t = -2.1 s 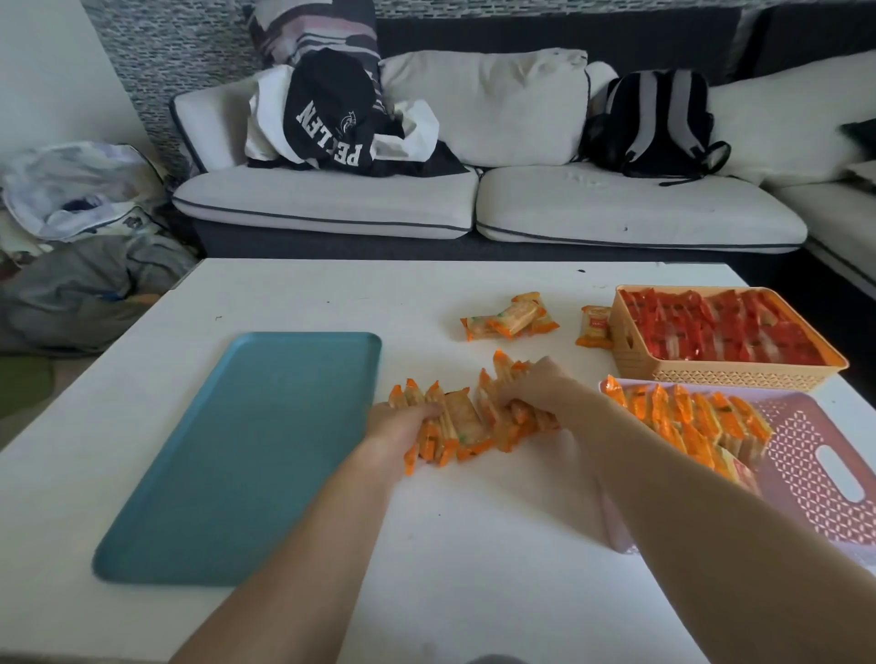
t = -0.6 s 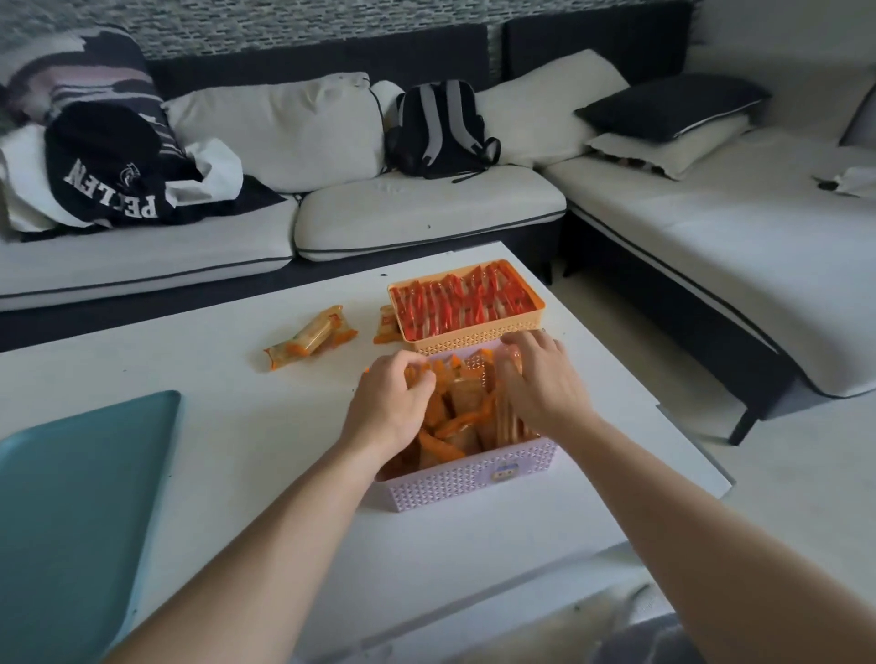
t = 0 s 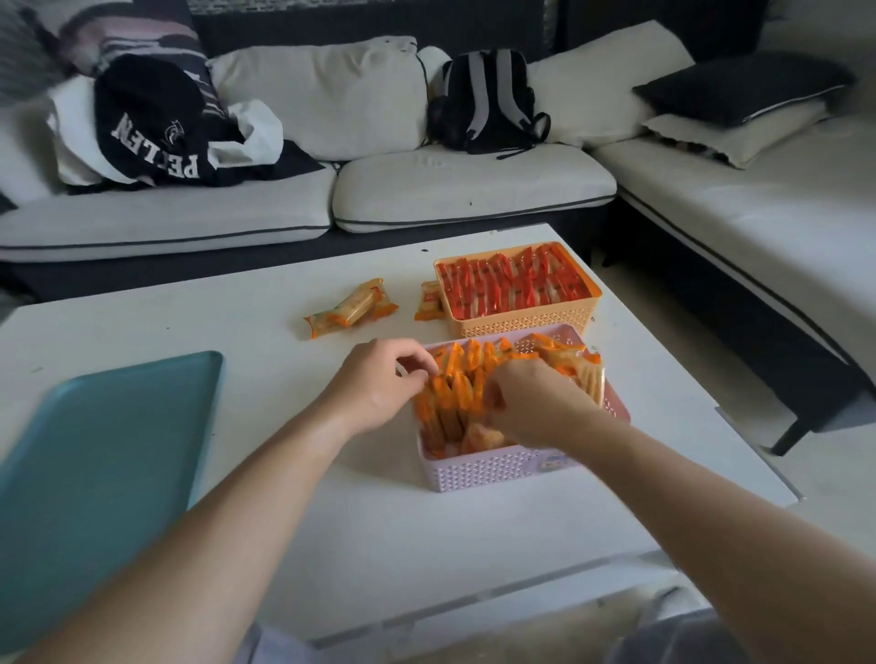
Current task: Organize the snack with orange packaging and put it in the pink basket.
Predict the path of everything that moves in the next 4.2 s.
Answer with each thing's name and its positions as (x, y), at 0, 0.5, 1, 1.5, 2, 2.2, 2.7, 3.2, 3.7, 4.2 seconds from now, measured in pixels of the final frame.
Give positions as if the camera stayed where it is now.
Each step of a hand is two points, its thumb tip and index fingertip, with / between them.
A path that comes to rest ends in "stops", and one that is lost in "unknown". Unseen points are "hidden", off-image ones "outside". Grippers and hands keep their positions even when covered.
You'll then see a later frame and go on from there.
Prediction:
left hand: (425, 372)/(437, 377) (432, 437)/(445, 390) (441, 426)/(437, 410) (437, 395)/(444, 390) (455, 427)/(451, 419) (454, 428)/(452, 419) (457, 425)/(454, 417) (473, 417)/(479, 416) (476, 405)/(477, 409) (508, 397)/(505, 405)
right hand: (492, 407)/(498, 411) (452, 417)/(435, 425) (500, 390)/(485, 391) (473, 415)/(476, 413) (584, 382)/(538, 361) (557, 378)/(547, 361) (511, 395)/(520, 393) (532, 363)/(525, 371) (537, 405)/(523, 396) (531, 373)/(529, 395)

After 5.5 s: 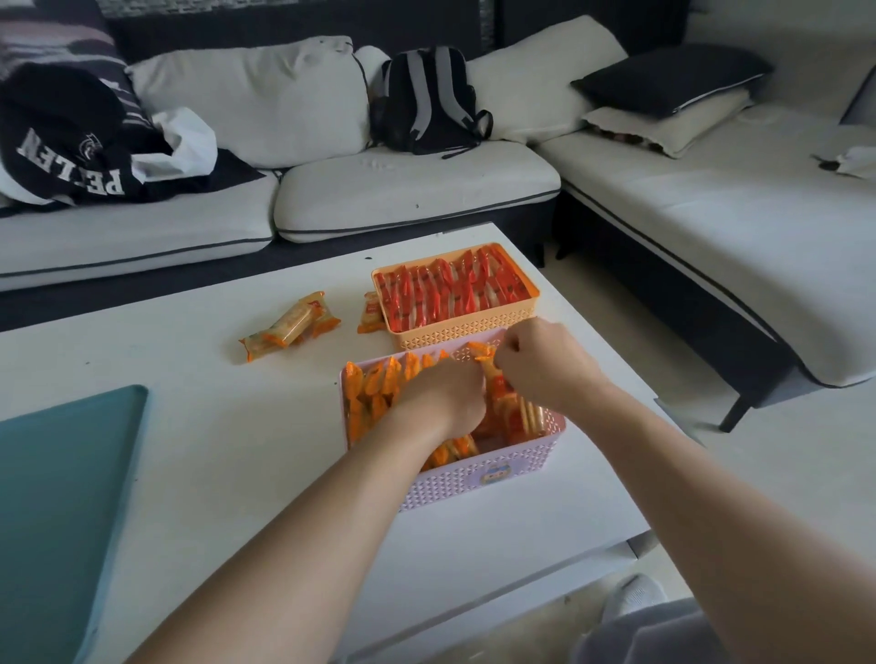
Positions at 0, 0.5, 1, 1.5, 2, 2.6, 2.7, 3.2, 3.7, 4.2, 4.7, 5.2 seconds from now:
left hand: (461, 386)/(467, 406) (474, 398)/(476, 409) (471, 400)/(462, 391) (448, 373)/(456, 376) (473, 387)/(464, 395) (454, 396)/(452, 375) (431, 386)/(453, 368) (436, 391)/(459, 396) (454, 385)/(465, 392) (445, 380)/(462, 388) (465, 358)/(435, 360) (468, 366)/(468, 339)
right hand: (517, 348)/(511, 367) (542, 388)/(515, 379) (531, 379)/(513, 379) (531, 394)/(512, 367) (536, 405)/(509, 379) (475, 389)/(516, 403) (478, 388)/(518, 396) (473, 409)/(505, 430) (480, 411)/(499, 433) (512, 375)/(478, 353) (513, 365)/(473, 366) (490, 372)/(466, 351)

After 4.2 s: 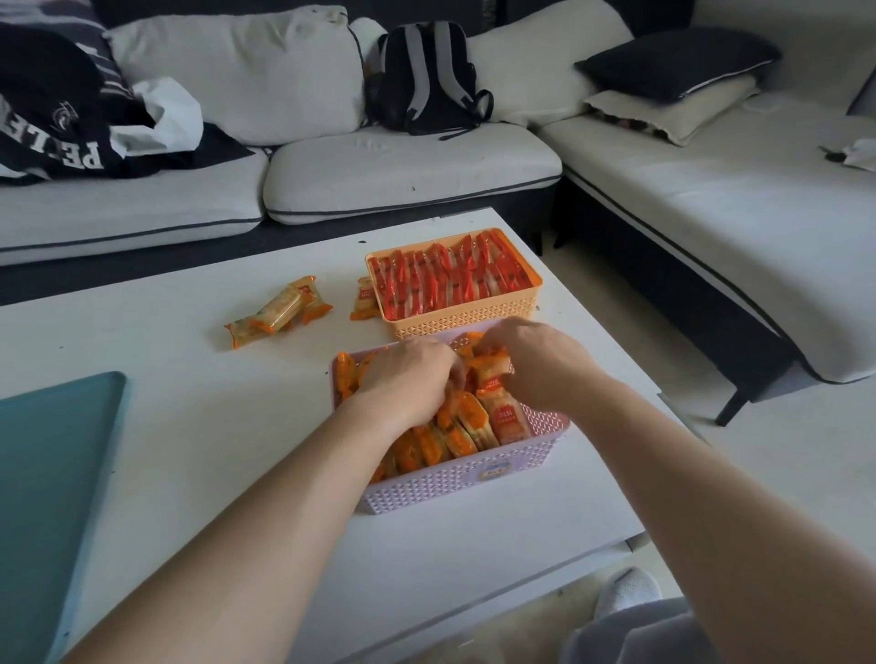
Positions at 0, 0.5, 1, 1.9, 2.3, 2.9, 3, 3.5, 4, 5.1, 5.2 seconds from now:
left hand: (443, 372)/(460, 380) (464, 349)/(432, 350) (467, 357)/(467, 329) (473, 356)/(469, 327) (468, 360)/(485, 333) (465, 372)/(512, 320) (465, 370)/(506, 327) (504, 377)/(493, 342) (492, 407)/(494, 356) (415, 338)/(413, 331) (378, 323)/(380, 321)
right hand: (513, 368)/(477, 344) (515, 357)/(473, 358) (490, 364)/(465, 341) (513, 349)/(501, 355) (492, 389)/(494, 385) (527, 395)/(499, 367) (527, 389)/(497, 359) (502, 354)/(496, 348) (510, 335)/(495, 317) (521, 338)/(503, 341) (489, 324)/(474, 323)

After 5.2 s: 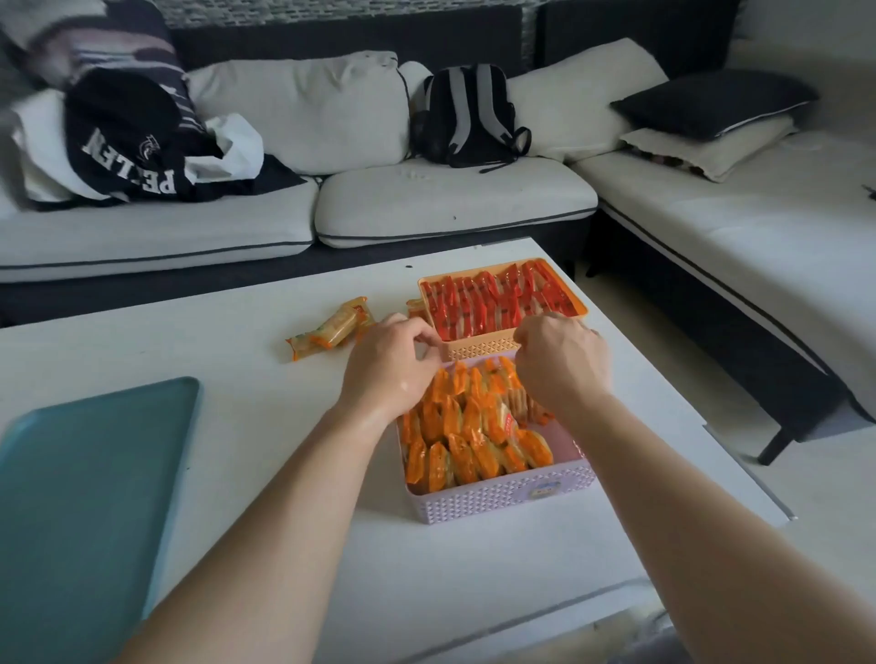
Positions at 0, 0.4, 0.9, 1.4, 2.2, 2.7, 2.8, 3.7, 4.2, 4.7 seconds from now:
small bunch of orange snack packets: (333, 327) (337, 323) (353, 320) (308, 367) (289, 313) (504, 301) (516, 325) (495, 351) (489, 382) (447, 370)
orange snack packet: (416, 309) (416, 309) (404, 303) (357, 343) (313, 325) (539, 320) (551, 347) hidden hidden hidden
left hand: (438, 342)/(438, 340) (323, 345)/(317, 323) (343, 345)/(340, 314) (288, 399)/(278, 380) (299, 317)/(303, 321) (536, 342)/(518, 318) (554, 371)/(538, 362) (513, 354)/(493, 331) (511, 391)/(486, 335) (474, 345)/(443, 327)
right hand: (539, 346)/(525, 345) (370, 328)/(370, 315) (375, 327)/(395, 304) (344, 354)/(349, 323) (291, 292)/(294, 308) (509, 284)/(515, 305) (526, 321)/(537, 337) (510, 312)/(515, 318) (544, 356)/(544, 317) (519, 411)/(497, 382)

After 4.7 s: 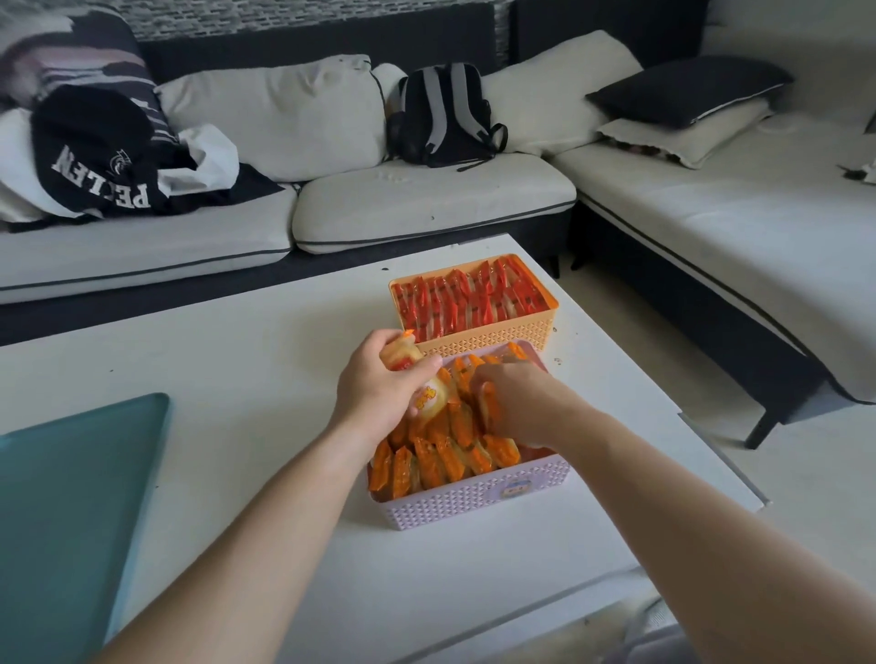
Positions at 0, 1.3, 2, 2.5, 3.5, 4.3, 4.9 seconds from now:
small bunch of orange snack packets: (416, 374) (516, 381) (498, 393) (507, 396) hidden hidden hidden
left hand: (436, 348)/(407, 331) (532, 391)/(513, 350) (518, 409)/(501, 367) (520, 400)/(516, 359) (511, 417)/(500, 405) (498, 413)/(502, 393) (363, 433)/(361, 451)
right hand: (490, 412)/(467, 383) (557, 344)/(562, 349) (538, 384)/(522, 380) (529, 379)/(522, 377) (547, 395)/(555, 396) (560, 398)/(541, 403) (534, 400)/(531, 413)

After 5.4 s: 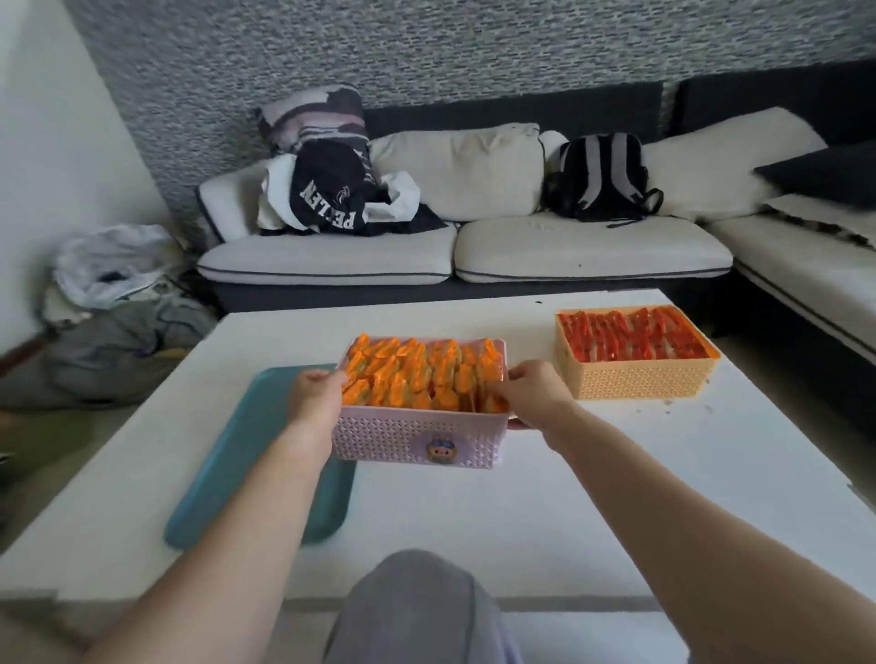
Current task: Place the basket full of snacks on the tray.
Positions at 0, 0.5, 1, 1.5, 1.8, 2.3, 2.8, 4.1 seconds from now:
pink plastic basket: (422, 400) (288, 407) (286, 395) stops
orange basket of red snacks: (634, 350) (634, 350) (634, 350) (634, 350) (634, 350) (615, 355) (557, 375) (263, 467)
left hand: (350, 376)/(346, 383) (209, 409)/(212, 406) (220, 388)/(197, 379) (404, 355)/(392, 339) (504, 366)/(488, 363) (568, 341)/(567, 358) (495, 352)/(497, 365) (172, 459)/(171, 474)
right hand: (495, 383)/(494, 400) (348, 387)/(348, 393) (340, 378)/(348, 372) (526, 351)/(523, 362) (651, 363)/(648, 360) (686, 351)/(693, 345) (636, 348)/(625, 367) (308, 444)/(313, 456)

